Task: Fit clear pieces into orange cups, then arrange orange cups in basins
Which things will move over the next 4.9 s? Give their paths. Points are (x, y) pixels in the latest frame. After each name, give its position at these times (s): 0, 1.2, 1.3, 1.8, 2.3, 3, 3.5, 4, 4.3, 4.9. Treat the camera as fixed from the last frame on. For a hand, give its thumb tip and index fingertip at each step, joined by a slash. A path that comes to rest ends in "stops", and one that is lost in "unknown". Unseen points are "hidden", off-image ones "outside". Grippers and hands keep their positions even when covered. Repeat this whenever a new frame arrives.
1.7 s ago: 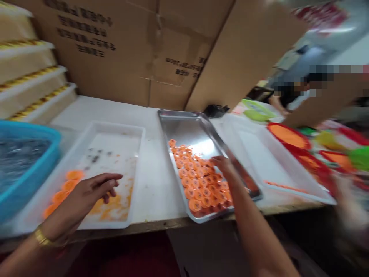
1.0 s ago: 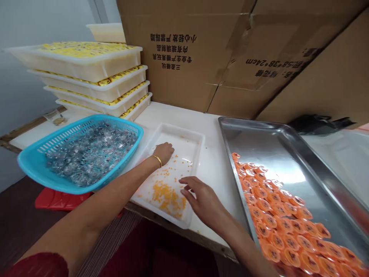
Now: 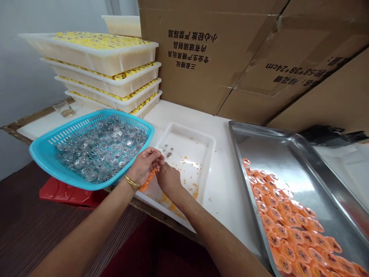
orange cup: (156, 168) (191, 179) (193, 180) (190, 186) (193, 184) (194, 180) (193, 179) (193, 182) (193, 183) (191, 185)
clear plastic piece: (161, 158) (180, 176) (182, 177) (181, 178) (190, 178) (185, 179) (187, 181) (190, 180) (191, 182) (190, 183)
left hand: (162, 152)/(159, 155) (180, 174)/(177, 176) (183, 176)/(180, 177) (183, 177)/(184, 167) (190, 179)/(188, 174) (184, 178)/(182, 175) (188, 181)/(187, 180) (192, 177)/(190, 176) (197, 178)/(191, 179) (196, 179)/(190, 180)
right hand: (160, 169)/(159, 167) (195, 183)/(196, 184) (196, 183)/(197, 184) (194, 185)/(194, 183) (196, 181)/(197, 181) (197, 179)/(197, 179) (196, 178)/(195, 177) (195, 181)/(193, 179) stops

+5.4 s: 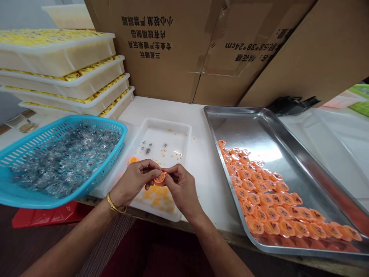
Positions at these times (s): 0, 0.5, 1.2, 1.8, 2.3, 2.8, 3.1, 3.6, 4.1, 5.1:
orange cup: (160, 178) (162, 176) (165, 169) (165, 172) (164, 174) (165, 176) (162, 171) (158, 171) (162, 176) (160, 175)
clear plastic piece: (159, 176) (162, 175) (165, 167) (165, 169) (164, 171) (163, 170) (162, 169) (158, 170) hidden hidden
left hand: (164, 171)/(160, 173) (165, 173)/(166, 171) (165, 171)/(163, 168) (162, 172)/(168, 164) (166, 183)/(169, 167) (163, 183)/(169, 168) (159, 171)/(162, 162) (159, 174)/(162, 165) (158, 177)/(165, 167) (157, 181)/(164, 174)
right hand: (162, 173)/(164, 174) (165, 172)/(166, 172) (168, 171)/(172, 167) (169, 167)/(167, 169) (169, 165)/(169, 171) (170, 166)/(169, 171) (165, 173)/(165, 169) (165, 174)/(161, 173) stops

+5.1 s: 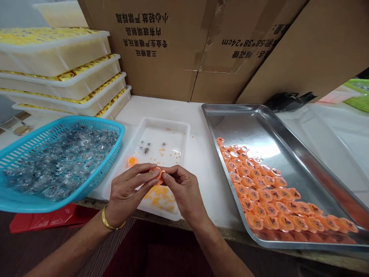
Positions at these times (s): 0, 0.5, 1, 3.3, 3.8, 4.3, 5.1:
orange cup: (159, 175) (153, 175) (156, 175) (173, 181) (332, 197) hidden hidden
left hand: (155, 180)/(162, 173) (148, 176)/(151, 169) (149, 178)/(152, 170) unknown
right hand: (162, 173)/(160, 173) (158, 173)/(154, 172) (161, 172)/(156, 172) (172, 178)/(173, 171) (334, 184)/(331, 187) (291, 171)/(288, 167) (158, 187)/(152, 183)

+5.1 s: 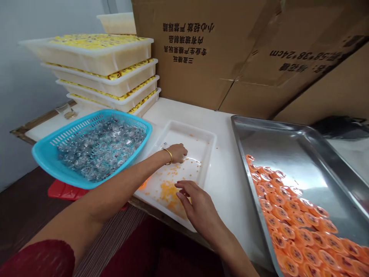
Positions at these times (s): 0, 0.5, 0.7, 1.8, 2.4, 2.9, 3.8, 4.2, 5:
orange cup: (155, 161) (155, 161) (155, 162) (169, 185) (176, 178) (182, 178) stops
clear plastic piece: hidden hidden hidden (162, 166) (166, 167) (174, 171) (182, 177) stops
left hand: (182, 160)/(186, 156) (174, 143)/(176, 146) (158, 148)/(159, 148) (161, 168)/(163, 165) (162, 166)/(164, 166) (169, 172)/(171, 171) (184, 174)/(180, 175) (184, 177)/(177, 179) (187, 179)/(187, 175)
right hand: (179, 192)/(173, 186) (161, 172)/(162, 162) (154, 164)/(154, 156) (177, 186)/(176, 187) (181, 183)/(180, 186) (189, 184)/(188, 186) (189, 183)/(189, 184) (189, 185)/(188, 187) (186, 184)/(188, 182)

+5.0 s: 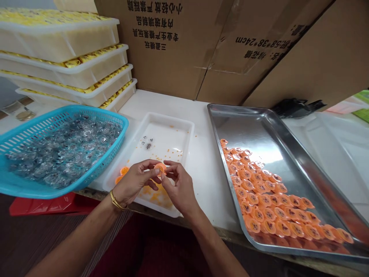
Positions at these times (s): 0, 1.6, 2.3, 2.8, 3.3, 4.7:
orange cup: (125, 171) (125, 171) (133, 172) (144, 175) (157, 174) (177, 162)
left hand: (163, 169)/(164, 165) (126, 157)/(130, 156) (128, 168)/(129, 172) (138, 169)/(146, 167) (164, 170)/(159, 167) (156, 140)/(158, 143)
right hand: (163, 173)/(165, 171) (260, 150)/(258, 153) (139, 173)/(133, 171) (152, 171)/(151, 171) (164, 173)/(164, 175) (183, 167)/(181, 166)

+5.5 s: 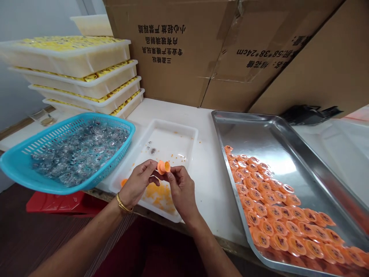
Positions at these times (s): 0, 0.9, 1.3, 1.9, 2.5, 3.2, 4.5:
orange cup: (164, 167) (158, 179) (159, 179) (160, 181) (161, 180) (165, 173) (238, 147)
clear plastic piece: hidden (149, 183) (150, 178) (158, 180) (160, 178) (165, 171) hidden
left hand: (159, 162)/(162, 170) (151, 175)/(149, 171) (151, 178)/(151, 173) (159, 181)/(162, 175) (162, 175)/(162, 176) (165, 175)/(165, 167) (148, 165)/(147, 163)
right hand: (169, 172)/(168, 172) (165, 178)/(165, 178) (165, 176)/(167, 176) (166, 175)/(165, 175) (166, 177)/(164, 178) (166, 175)/(171, 168) (237, 143)/(238, 145)

